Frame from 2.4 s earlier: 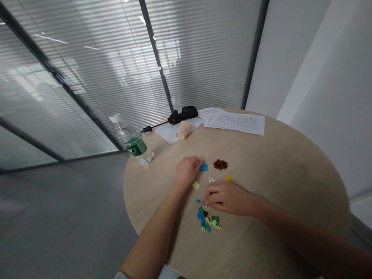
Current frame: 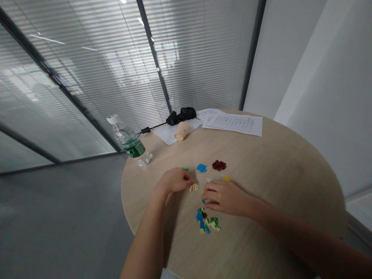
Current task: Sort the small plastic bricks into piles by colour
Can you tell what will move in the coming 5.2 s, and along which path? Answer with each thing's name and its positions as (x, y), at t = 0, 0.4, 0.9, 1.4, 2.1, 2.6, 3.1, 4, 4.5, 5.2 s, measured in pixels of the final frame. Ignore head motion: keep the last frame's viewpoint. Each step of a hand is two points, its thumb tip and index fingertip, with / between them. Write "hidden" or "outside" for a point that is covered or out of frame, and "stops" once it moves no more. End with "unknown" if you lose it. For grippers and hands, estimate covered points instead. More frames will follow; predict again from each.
blue brick: (203, 202) (202, 201) (211, 178) (201, 167) hidden hidden hidden hidden hidden hidden
green brick: hidden hidden hidden hidden hidden (212, 220) (215, 177) (182, 169) hidden hidden
cream brick: (203, 209) (203, 209) (203, 209) (203, 209) (203, 209) (203, 209) (203, 209) (203, 209) (203, 209) (207, 196)
left hand: (193, 182)/(188, 188) (194, 178)/(190, 183) (211, 178)/(206, 185) (201, 168)/(200, 170) (198, 165)/(197, 165) (201, 166)/(199, 168) (216, 176)/(211, 184) (181, 168)/(180, 169) (179, 171)/(181, 169) (206, 176)/(204, 181)
right hand: (206, 207)/(207, 204) (203, 204)/(205, 203) (215, 181)/(215, 182) (216, 179)/(212, 177) (213, 213)/(209, 214) (217, 220)/(213, 224) (217, 180)/(216, 180) (214, 190)/(211, 191) (207, 209)/(200, 210) (208, 197)/(208, 197)

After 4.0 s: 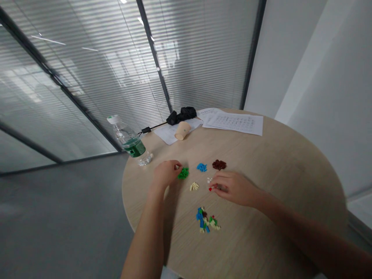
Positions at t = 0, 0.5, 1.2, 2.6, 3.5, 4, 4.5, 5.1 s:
cream brick: (203, 208) (203, 208) (207, 195) (193, 183) hidden hidden hidden hidden
left hand: (181, 168)/(181, 168) (179, 170)/(181, 168) (206, 175)/(204, 181) (192, 182)/(191, 182) (186, 175)/(188, 174) (186, 174)/(188, 175) (189, 173)/(192, 174) (196, 174)/(198, 177)
right hand: (214, 189)/(211, 190) (207, 208)/(200, 209) (208, 197)/(208, 197) (212, 190)/(210, 192) (208, 210)/(200, 213) (207, 215)/(202, 215) stops

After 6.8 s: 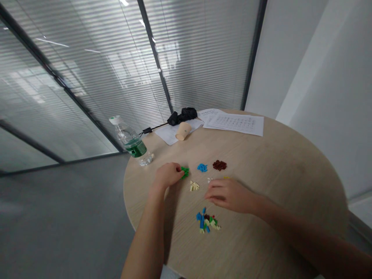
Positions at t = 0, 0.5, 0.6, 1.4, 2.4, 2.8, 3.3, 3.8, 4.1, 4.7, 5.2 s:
blue brick: (204, 210) (209, 189) (212, 178) (201, 166) hidden hidden hidden hidden hidden hidden hidden
blue brick: (198, 216) (198, 216) (198, 216) (198, 216) (202, 213) (207, 195) (213, 174) (200, 167) hidden hidden hidden
blue brick: hidden hidden hidden hidden hidden (202, 212) (202, 212) (202, 212) (202, 212) (202, 215) (209, 188)
left hand: (182, 172)/(179, 175) (202, 172)/(200, 179) (209, 175)/(206, 183) (200, 167)/(198, 168) (199, 164)/(198, 164) (201, 165)/(201, 166) (215, 175)/(215, 182) (198, 166)/(198, 166) (200, 166)/(198, 168) (200, 166)/(199, 165) (209, 166)/(208, 173)
right hand: (210, 199)/(206, 201) (211, 190)/(209, 191) (214, 181)/(213, 182) (217, 178)/(214, 177) (207, 212)/(202, 213) (207, 206)/(206, 208) (216, 177)/(216, 177) (218, 176)/(214, 174) (217, 179)/(212, 178) (207, 212)/(199, 215) (211, 189)/(211, 190)

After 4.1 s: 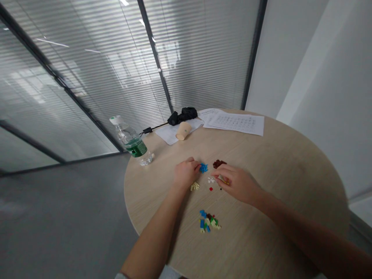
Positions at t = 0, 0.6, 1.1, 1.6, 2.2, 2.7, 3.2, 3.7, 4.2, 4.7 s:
blue brick: (202, 212) (202, 215) (210, 188) (214, 172) (202, 166) hidden hidden hidden hidden hidden
blue brick: (204, 215) (204, 215) (204, 215) (204, 215) (204, 215) (203, 215) (208, 204) (214, 173) (202, 167) hidden
left hand: (200, 166)/(199, 168) (200, 165)/(200, 165) (209, 166)/(208, 173) (214, 173)/(213, 177) (200, 165)/(199, 166) (201, 165)/(200, 166) (202, 164)/(202, 164) (216, 173)/(212, 181) (203, 167)/(203, 165) (203, 168)/(204, 165)
right hand: (217, 179)/(212, 178) (207, 212)/(199, 214) (211, 189)/(211, 190) (218, 173)/(216, 174) (216, 177)/(212, 178) (208, 212)/(202, 215) (209, 201)/(207, 203) (218, 174)/(215, 175) (219, 179)/(215, 180) (215, 202)/(214, 205)

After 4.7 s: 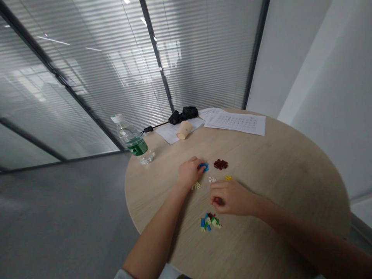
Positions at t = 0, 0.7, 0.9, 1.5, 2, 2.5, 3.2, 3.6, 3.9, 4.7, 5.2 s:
blue brick: (206, 215) (208, 214) (208, 215) (214, 182) (205, 166) hidden hidden hidden hidden hidden hidden
cream brick: hidden hidden hidden hidden hidden hidden hidden hidden hidden (213, 219) (215, 182)
left hand: (204, 167)/(204, 164) (205, 166)/(204, 164) (206, 166)/(205, 165) (212, 167)/(211, 175) (205, 166)/(205, 167) (201, 166)/(202, 164) (202, 164)/(202, 163) (202, 164)/(202, 163) (203, 164)/(203, 164) (204, 165)/(205, 166) (214, 178)/(211, 184)
right hand: (215, 201)/(215, 204) (213, 209)/(207, 212) (211, 215)/(207, 215) (216, 182)/(215, 184) (221, 172)/(217, 172) (217, 189)/(212, 191) (216, 220)/(208, 219) (217, 226)/(213, 223) (212, 222)/(211, 222) (215, 219)/(212, 220) (216, 184)/(216, 185)

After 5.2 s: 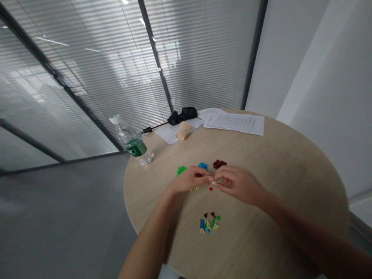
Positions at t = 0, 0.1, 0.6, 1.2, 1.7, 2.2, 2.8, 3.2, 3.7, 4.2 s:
cream brick: (214, 183) (212, 181) (192, 181) hidden hidden hidden hidden hidden hidden hidden
brown brick: (213, 215) (213, 215) (213, 215) (213, 215) (213, 206) (222, 165) hidden hidden hidden hidden
brown brick: (205, 215) (205, 215) (205, 215) (205, 215) (205, 215) (205, 215) (206, 215) (206, 216) (207, 216) (214, 179)
left hand: (213, 178)/(210, 184) (214, 182)/(210, 186) (192, 179)/(192, 182) (192, 181)/(189, 183) (193, 177)/(193, 180) (208, 203)/(211, 204) (203, 219)/(213, 219) (203, 219)/(207, 220) (204, 219)/(209, 221) (212, 182)/(213, 183)
right hand: (215, 185)/(215, 186) (216, 182)/(215, 182) (214, 188)/(211, 186) (214, 212)/(211, 214) (215, 209)/(212, 212) (224, 164)/(222, 164) (222, 165)/(220, 164) (224, 166)/(222, 167) (224, 171)/(223, 173) (215, 180)/(214, 178)

